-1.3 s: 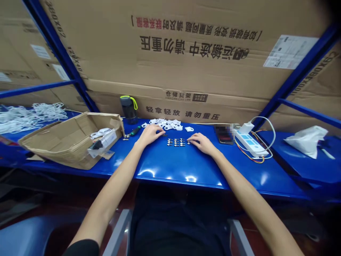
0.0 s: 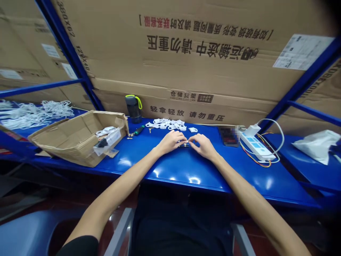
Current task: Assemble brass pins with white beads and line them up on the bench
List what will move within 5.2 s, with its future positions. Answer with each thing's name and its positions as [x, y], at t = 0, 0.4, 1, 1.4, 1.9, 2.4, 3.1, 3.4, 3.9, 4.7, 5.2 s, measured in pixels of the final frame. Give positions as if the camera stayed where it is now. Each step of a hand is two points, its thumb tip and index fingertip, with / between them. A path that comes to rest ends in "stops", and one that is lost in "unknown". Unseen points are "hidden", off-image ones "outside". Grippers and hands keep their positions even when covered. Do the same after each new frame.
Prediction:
brass pin with white bead: [192, 144] [192, 144] [192, 144] [192, 144] [187, 142] [181, 138] hidden hidden hidden hidden hidden
left hand: [187, 142]/[186, 142] [187, 142]/[187, 142] [169, 134]/[168, 136] [172, 135]/[172, 134] [187, 143]/[188, 143] [181, 138]/[181, 139] [174, 134]/[174, 135] [184, 146]/[184, 145] [186, 148]/[185, 147] [186, 148]/[185, 148] [183, 145]/[182, 146]
right hand: [189, 143]/[188, 143] [189, 143]/[187, 143] [201, 141]/[200, 142] [192, 144]/[191, 144] [189, 144]/[187, 144] [194, 142]/[192, 142] [189, 146]/[187, 144] [186, 147]/[184, 147] [186, 148]/[185, 147] [187, 148]/[186, 148] [199, 145]/[198, 146]

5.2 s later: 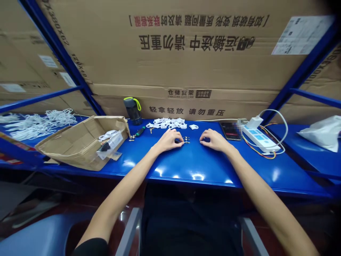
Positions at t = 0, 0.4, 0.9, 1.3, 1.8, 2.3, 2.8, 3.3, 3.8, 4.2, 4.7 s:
brass pin with white bead: [180, 144] [180, 144] [180, 144] [186, 148] [184, 150] [153, 142] [153, 140] [153, 140] [153, 140] [153, 140] hidden
brass pin with white bead: hidden hidden hidden hidden hidden [186, 140] [186, 139] [188, 145] [189, 148] [188, 149] [158, 145]
left hand: [184, 143]/[183, 144] [163, 135]/[162, 136] [173, 140]/[172, 140] [187, 149]/[186, 150] [182, 151]/[181, 152] [152, 142]/[151, 142] [185, 139]/[184, 140] [189, 147]/[188, 145] [189, 149]/[188, 148] [188, 150]/[186, 150] [158, 146]/[157, 147]
right hand: [200, 142]/[200, 142] [193, 141]/[190, 140] [187, 148]/[187, 148] [187, 149]/[186, 149] [189, 150]/[190, 150] [204, 140]/[202, 140] [188, 142]/[186, 141] [189, 144]/[187, 146] [189, 147]/[189, 149] [189, 149]/[190, 150] [200, 141]/[198, 139]

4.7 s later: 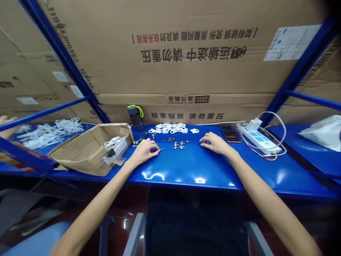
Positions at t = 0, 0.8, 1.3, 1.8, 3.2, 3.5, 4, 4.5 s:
left hand: [161, 150]/[159, 151] [193, 141]/[192, 142] [190, 141]/[189, 143] [161, 142]/[160, 143] [187, 149]/[187, 149] [186, 146]/[187, 147] [183, 144]/[183, 145] [162, 139]/[161, 139]
right hand: [201, 144]/[200, 143] [192, 143]/[190, 143] [193, 143]/[190, 144] [203, 144]/[201, 144] [188, 149]/[188, 150] [188, 147]/[187, 147] [190, 146]/[190, 147] [197, 145]/[194, 143]

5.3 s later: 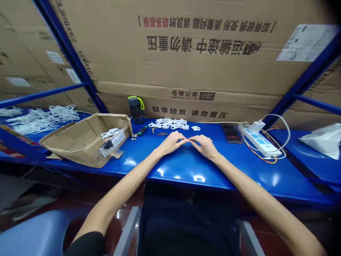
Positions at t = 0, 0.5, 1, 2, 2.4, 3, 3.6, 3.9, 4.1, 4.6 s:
brass pin with white bead: [188, 140] [189, 140] [165, 133] hidden hidden hidden hidden hidden hidden hidden
brass pin with white bead: [182, 139] [182, 139] [182, 139] [189, 143] [188, 146] [165, 134] hidden hidden hidden hidden
brass pin with white bead: hidden hidden hidden hidden hidden [183, 139] [185, 138] [192, 138] stops
left hand: [188, 142]/[187, 143] [189, 143]/[190, 144] [165, 134]/[164, 135] [189, 144]/[188, 144] [189, 146]/[188, 146] [164, 135]/[163, 136] [186, 139]/[185, 139] [193, 140]/[192, 141] stops
right hand: [190, 142]/[187, 141] [192, 144]/[189, 143] [205, 142]/[204, 142] [191, 145]/[189, 144] [189, 147]/[190, 147] [202, 144]/[201, 143] [200, 140]/[196, 137] [194, 141]/[191, 140] stops

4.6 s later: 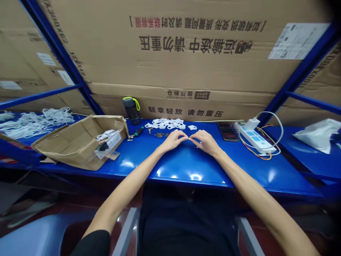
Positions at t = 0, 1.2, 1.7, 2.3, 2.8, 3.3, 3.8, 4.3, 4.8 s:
brass pin with white bead: hidden [176, 138] [176, 138] [189, 136] [174, 133] hidden hidden hidden hidden
brass pin with white bead: [174, 141] [174, 141] [174, 141] [174, 141] [174, 141] [177, 139] [187, 135] [187, 138] [175, 135]
left hand: [188, 137]/[188, 139] [177, 137]/[176, 139] [176, 136]/[176, 138] [189, 138]/[189, 138] [173, 134]/[172, 135] [178, 140]/[179, 139] [190, 137]/[190, 136] [189, 139]/[188, 139] [174, 135]/[173, 136]
right hand: [191, 139]/[189, 140] [193, 140]/[191, 141] [192, 141]/[190, 142] [190, 139]/[187, 138] [198, 139]/[196, 139] [196, 139]/[193, 140] [190, 140]/[185, 136] [189, 141]/[185, 139] [194, 139]/[192, 139]

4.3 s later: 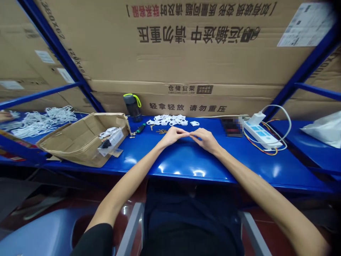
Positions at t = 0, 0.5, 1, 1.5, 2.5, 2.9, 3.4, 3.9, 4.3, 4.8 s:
brass pin with white bead: [190, 134] [177, 131] hidden hidden hidden hidden hidden hidden hidden hidden
brass pin with white bead: [175, 139] [175, 139] [177, 140] [188, 136] [167, 131] hidden hidden hidden hidden hidden
brass pin with white bead: [176, 140] [176, 140] [176, 140] [176, 140] [176, 140] [183, 139] [189, 138] [189, 136] [190, 136] [188, 134]
left hand: [191, 135]/[190, 135] [176, 132]/[175, 132] [179, 140]/[178, 139] [188, 137]/[187, 137] [168, 132]/[169, 133] [183, 140]/[182, 140] [190, 140]/[190, 140] [190, 138]/[190, 139] [191, 138]/[190, 139] [186, 135]/[186, 137]
right hand: [191, 137]/[187, 135] [197, 135]/[195, 136] [198, 137]/[193, 137] [191, 139]/[188, 136] [196, 138]/[195, 139] [193, 138]/[190, 138] [190, 140]/[190, 141] [192, 138]/[191, 139] [192, 138]/[191, 139] [196, 135]/[195, 135]

